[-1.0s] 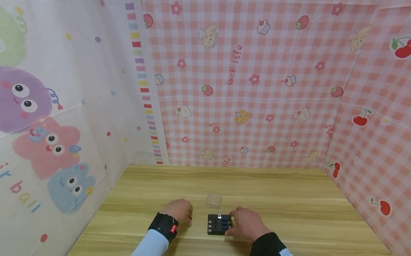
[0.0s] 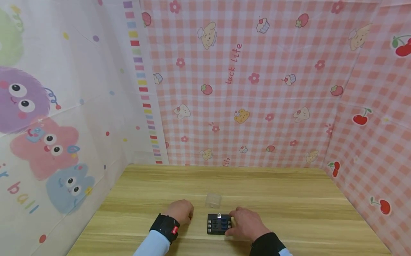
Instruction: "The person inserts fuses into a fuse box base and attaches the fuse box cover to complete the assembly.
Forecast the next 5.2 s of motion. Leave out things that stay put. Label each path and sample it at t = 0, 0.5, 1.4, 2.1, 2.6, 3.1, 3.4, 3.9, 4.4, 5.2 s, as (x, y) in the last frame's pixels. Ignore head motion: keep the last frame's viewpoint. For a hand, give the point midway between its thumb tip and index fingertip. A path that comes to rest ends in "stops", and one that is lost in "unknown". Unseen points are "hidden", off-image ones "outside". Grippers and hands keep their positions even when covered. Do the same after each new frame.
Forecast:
red blade fuse: hidden hidden hidden hidden hidden (201, 210) (202, 211) (206, 209) (211, 210) (215, 214)
left hand: (189, 216) (189, 216) (189, 216) (192, 211) (196, 209) (200, 208) (201, 208) (206, 208) (210, 209) (215, 212)

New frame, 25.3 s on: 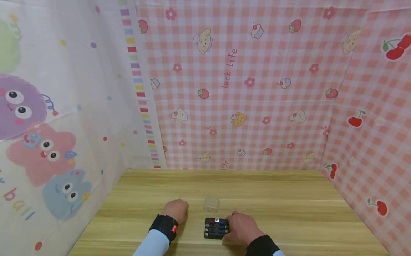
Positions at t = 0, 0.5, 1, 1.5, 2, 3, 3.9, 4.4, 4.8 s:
left hand: (184, 209) (184, 209) (183, 209) (183, 209) (184, 210) (183, 212) (188, 206) (192, 205) (195, 206)

